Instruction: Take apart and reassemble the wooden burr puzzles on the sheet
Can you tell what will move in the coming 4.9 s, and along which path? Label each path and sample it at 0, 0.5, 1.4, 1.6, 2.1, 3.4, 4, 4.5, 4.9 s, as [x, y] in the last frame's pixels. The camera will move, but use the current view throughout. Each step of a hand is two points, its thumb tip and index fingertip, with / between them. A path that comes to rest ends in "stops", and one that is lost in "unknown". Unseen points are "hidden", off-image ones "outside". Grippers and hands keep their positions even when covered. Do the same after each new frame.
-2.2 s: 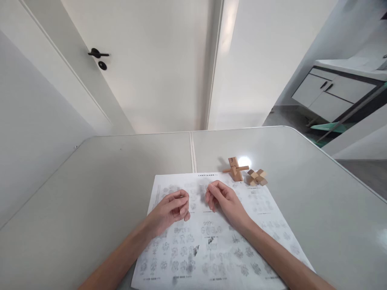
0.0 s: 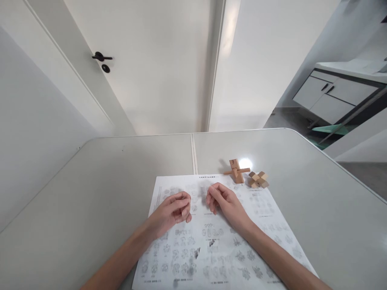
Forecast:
right hand: [210, 187]/[211, 199] [210, 186]/[212, 199] [210, 185]/[211, 198] [210, 186]/[211, 199] [210, 186]/[211, 199] [210, 185]/[211, 198] [210, 186]/[211, 198] [216, 180]/[216, 194] [264, 177]/[271, 182]

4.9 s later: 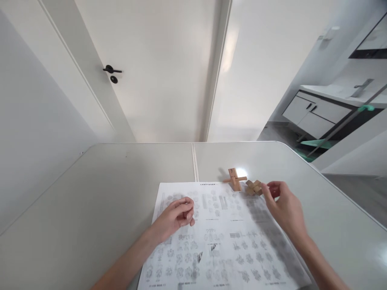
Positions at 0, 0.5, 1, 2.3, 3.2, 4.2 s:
light wooden block burr puzzle: [254, 188] [249, 195] [206, 235] [202, 231] [179, 195] [194, 205]
left hand: [193, 204]/[188, 213] [195, 209]/[191, 218] [211, 243]/[213, 242] [219, 256]/[219, 229] [171, 189]/[191, 197] [188, 201]/[201, 201]
right hand: [260, 185]/[266, 190] [256, 196]/[260, 216] [217, 238]/[214, 247] [204, 247]/[205, 216] [196, 208]/[195, 195] [197, 215]/[196, 192]

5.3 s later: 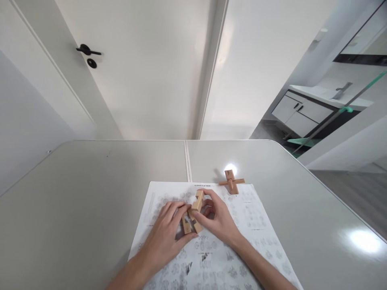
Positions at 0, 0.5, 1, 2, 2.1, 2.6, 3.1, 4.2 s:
light wooden block burr puzzle: [190, 220] [186, 219] [183, 220] [169, 211] [163, 206] [159, 204] [157, 205] [148, 206]
left hand: [194, 231]/[191, 208] [186, 223]/[190, 202] [182, 229]/[190, 199] [179, 212]/[177, 193] [173, 205]/[170, 190] [169, 201]/[166, 190] [167, 203]/[164, 189] [193, 239]/[201, 236]
right hand: [194, 212]/[197, 195] [194, 218]/[196, 193] [197, 225]/[191, 200] [197, 209]/[194, 206] [198, 206]/[196, 207] [199, 202]/[201, 211] [197, 212]/[202, 220] [230, 181]/[224, 183]

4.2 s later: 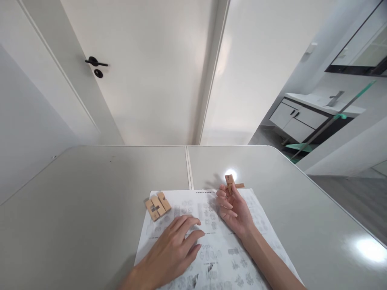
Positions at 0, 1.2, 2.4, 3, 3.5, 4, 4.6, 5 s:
brown wooden cross puzzle with dowel: [231, 185] [205, 227] [200, 234] [195, 225] [180, 215] [179, 213] [190, 218] [192, 219]
flat notched brown wooden puzzle piece: hidden hidden [201, 228] [215, 196] [200, 209] [198, 220] stops
left hand: [196, 243]/[204, 240] [207, 263]/[201, 209] [208, 276]/[202, 216] [199, 244]/[202, 214] [163, 202]/[193, 210] [164, 200]/[191, 208] [178, 213]/[194, 203] [177, 219]/[191, 203]
right hand: [231, 186]/[225, 187] [216, 245]/[228, 249] [211, 234]/[227, 250] [220, 205]/[231, 223] [205, 209]/[208, 232] [207, 234]/[213, 258] [192, 240]/[189, 208] [195, 234]/[189, 208]

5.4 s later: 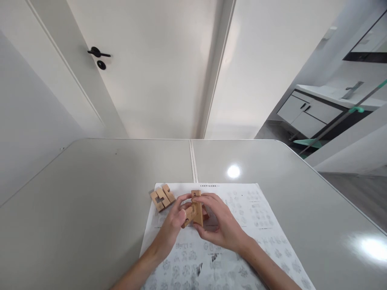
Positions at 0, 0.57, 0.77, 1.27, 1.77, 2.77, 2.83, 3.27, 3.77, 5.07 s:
brown wooden cross puzzle with dowel: [195, 211] [195, 213] [195, 213] [200, 206] [200, 208] [200, 210] [200, 210] [200, 206] stops
left hand: [183, 206]/[194, 194] [184, 210]/[196, 195] [187, 213]/[196, 195] [206, 230]/[196, 196] [206, 237]/[194, 197] [206, 240]/[193, 198] [206, 239]/[193, 197] [202, 224]/[200, 195] [199, 214]/[196, 229] [200, 216]/[202, 227]
right hand: [200, 225]/[192, 202] [200, 226]/[192, 203] [200, 223]/[193, 202] [204, 212]/[198, 198] [206, 214]/[197, 199] [207, 211]/[198, 201] [207, 211]/[198, 200] [211, 207]/[202, 196] [210, 204]/[203, 196] [211, 203]/[203, 194]

